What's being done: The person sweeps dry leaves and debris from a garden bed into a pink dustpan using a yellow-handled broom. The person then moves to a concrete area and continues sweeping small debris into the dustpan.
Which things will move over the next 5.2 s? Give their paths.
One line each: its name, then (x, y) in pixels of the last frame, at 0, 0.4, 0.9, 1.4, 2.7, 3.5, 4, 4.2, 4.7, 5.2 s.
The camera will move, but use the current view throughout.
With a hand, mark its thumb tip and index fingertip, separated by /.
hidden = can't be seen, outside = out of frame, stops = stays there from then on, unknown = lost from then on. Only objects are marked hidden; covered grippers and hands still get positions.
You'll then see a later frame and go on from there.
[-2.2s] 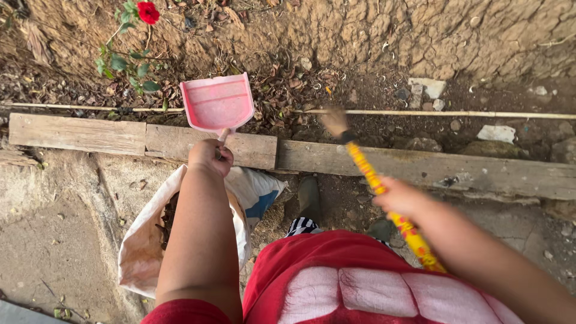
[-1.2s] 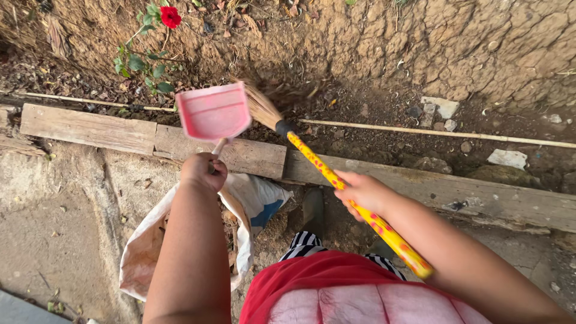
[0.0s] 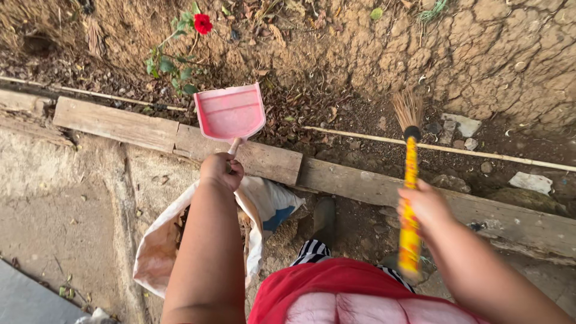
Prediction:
pink dustpan: (230, 113) (218, 116) (222, 111) (200, 115) (211, 108) (206, 115) (208, 111) (232, 114) (266, 135) (302, 128)
yellow-handled broom: (411, 173) (341, 180) (384, 179) (367, 174) (321, 156) (339, 180) (398, 188) (379, 194) (476, 153) (507, 152)
left hand: (230, 154)/(230, 155) (221, 154)/(222, 153) (223, 154)/(224, 154) (213, 156)/(213, 155) (214, 151)/(215, 153) (212, 154)/(209, 153) (211, 152)/(212, 153) (238, 155)/(235, 150) (273, 173)/(273, 161) (301, 162)/(302, 156)
right hand: (399, 193)/(402, 185) (356, 202)/(350, 181) (377, 197)/(378, 187) (377, 200)/(370, 182) (321, 174)/(320, 155) (349, 200)/(342, 186) (400, 206)/(394, 191) (387, 219)/(387, 197) (505, 233)/(504, 216) (526, 228)/(532, 211)

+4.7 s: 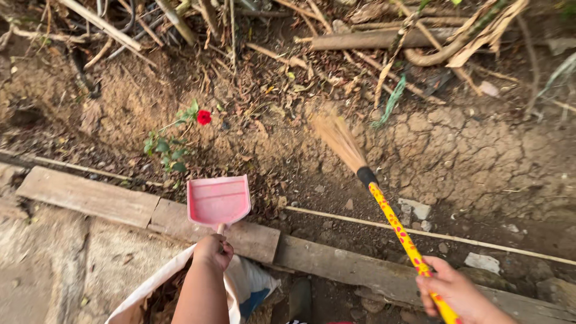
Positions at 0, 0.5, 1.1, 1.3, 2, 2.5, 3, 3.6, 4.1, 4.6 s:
pink dustpan: (219, 202) (253, 195) (252, 194) (244, 199) (252, 196) (259, 191) (248, 188) (254, 183) stops
yellow-handled broom: (389, 214) (410, 213) (398, 209) (401, 202) (404, 201) (381, 166) (360, 162) (343, 150) (345, 141) (371, 147)
left hand: (224, 238)/(224, 227) (252, 226)/(252, 221) (250, 237)/(248, 238) (245, 241)/(243, 242) (250, 237)/(250, 238) (254, 237)/(252, 238) (247, 233)/(246, 234) stops
right hand: (417, 279)/(416, 265) (432, 274)/(434, 260) (411, 254)/(414, 234) (415, 251)/(417, 232) (419, 244)/(421, 224) (386, 195)/(386, 178) (395, 226)/(396, 203) (377, 203)/(376, 183) (366, 183)/(366, 166) (391, 201)/(394, 182)

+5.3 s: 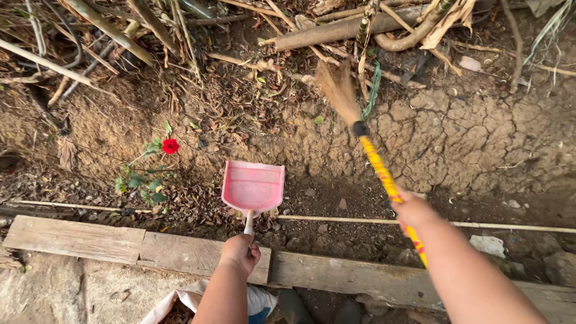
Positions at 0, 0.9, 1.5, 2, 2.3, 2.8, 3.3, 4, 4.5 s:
pink dustpan: (253, 187) (252, 194) (255, 196) (244, 200) (240, 198) (248, 181) (253, 191) (253, 184) (257, 176)
yellow-handled broom: (374, 160) (410, 184) (379, 191) (373, 190) (342, 198) (340, 190) (377, 157) (370, 169) (373, 182)
left hand: (251, 236)/(250, 236) (248, 241)/(247, 241) (247, 243)/(244, 243) (240, 247)/(237, 246) (236, 243)/(235, 242) (233, 229)/(236, 231) (239, 235)/(242, 235) (237, 227)/(242, 226) (238, 220)/(242, 219)
right hand: (393, 204)/(395, 188) (437, 248)/(440, 225) (416, 249)/(416, 227) (396, 238)/(397, 217) (399, 258)/(395, 233) (385, 246)/(384, 223) (389, 206)/(393, 187) (369, 190)/(371, 177) (396, 232)/(397, 207)

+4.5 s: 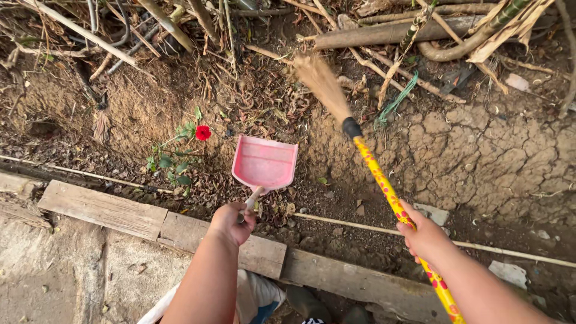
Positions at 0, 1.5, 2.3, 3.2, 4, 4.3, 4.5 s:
pink dustpan: (265, 164) (247, 176) (254, 171) (255, 173) (258, 175) stops
yellow-handled broom: (379, 177) (349, 171) (358, 157) (354, 166) (368, 209) (365, 179) (373, 166)
left hand: (243, 205)/(247, 205) (235, 216)/(237, 216) (235, 214)/(239, 215) (239, 212)/(240, 214) stops
right hand: (398, 228)/(401, 204) (391, 239)/(389, 214) (399, 224)/(399, 200) (360, 192)/(364, 175) (388, 252)/(390, 233) (384, 225)/(387, 203) (373, 192)/(380, 174)

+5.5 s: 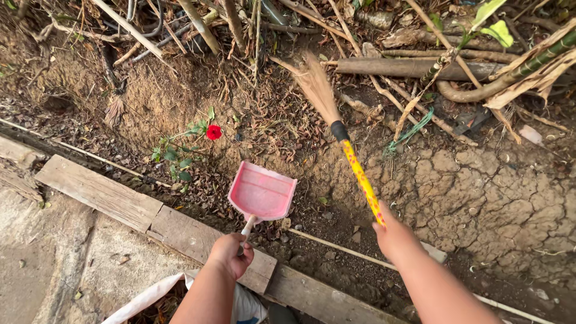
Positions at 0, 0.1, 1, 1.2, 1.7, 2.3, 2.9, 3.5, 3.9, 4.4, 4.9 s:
pink dustpan: (262, 193) (261, 192) (259, 191) (260, 189) (264, 188) (262, 192) (268, 191) (263, 195) (276, 191) (270, 189) (281, 195)
yellow-handled broom: (354, 162) (347, 159) (357, 177) (326, 176) (362, 198) (362, 194) (362, 182) (349, 146) (405, 209) (394, 191) (399, 206)
left hand: (242, 235)/(244, 238) (244, 233)/(245, 236) (243, 233)/(244, 235) (243, 231)/(245, 234) (243, 230)/(243, 232) (243, 234)/(244, 236) (250, 230)/(251, 232) (246, 233)/(247, 235) (248, 232)/(251, 235) (249, 230)/(250, 231) (256, 229)/(257, 230)
right hand: (372, 221)/(381, 195) (377, 226)/(382, 199) (365, 211)/(372, 192) (360, 240)/(362, 214) (367, 237)/(372, 215) (367, 225)/(373, 206) (360, 211)/(367, 193) (365, 182)/(365, 167) (408, 231)/(409, 221) (396, 209)/(400, 199) (403, 245)/(406, 229)

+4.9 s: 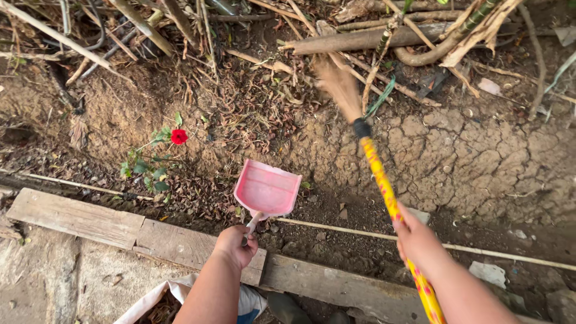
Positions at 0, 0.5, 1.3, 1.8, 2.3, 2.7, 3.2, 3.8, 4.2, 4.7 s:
pink dustpan: (267, 190) (263, 186) (252, 185) (246, 193) (231, 206) (220, 199) (213, 203) (222, 192) (219, 193) (205, 174)
yellow-handled broom: (383, 184) (388, 197) (353, 168) (362, 199) (322, 222) (337, 230) (364, 228) (394, 237) (362, 231) (366, 200)
left hand: (247, 228)/(249, 229) (243, 227)/(243, 228) (236, 229)/(237, 231) (231, 235)/(232, 236) (220, 243)/(221, 245) (215, 240)/(218, 242) (202, 243)/(208, 244) (209, 230)/(212, 232) (208, 220)/(212, 213) (196, 215)/(197, 217)
right hand: (392, 222)/(394, 205) (399, 249)/(406, 216) (355, 196)/(362, 168) (367, 245)/(373, 216) (356, 277)/(348, 240) (361, 277)/(353, 240) (379, 275)/(379, 239) (404, 277)/(401, 242) (385, 276)/(376, 251) (374, 225)/(368, 204)

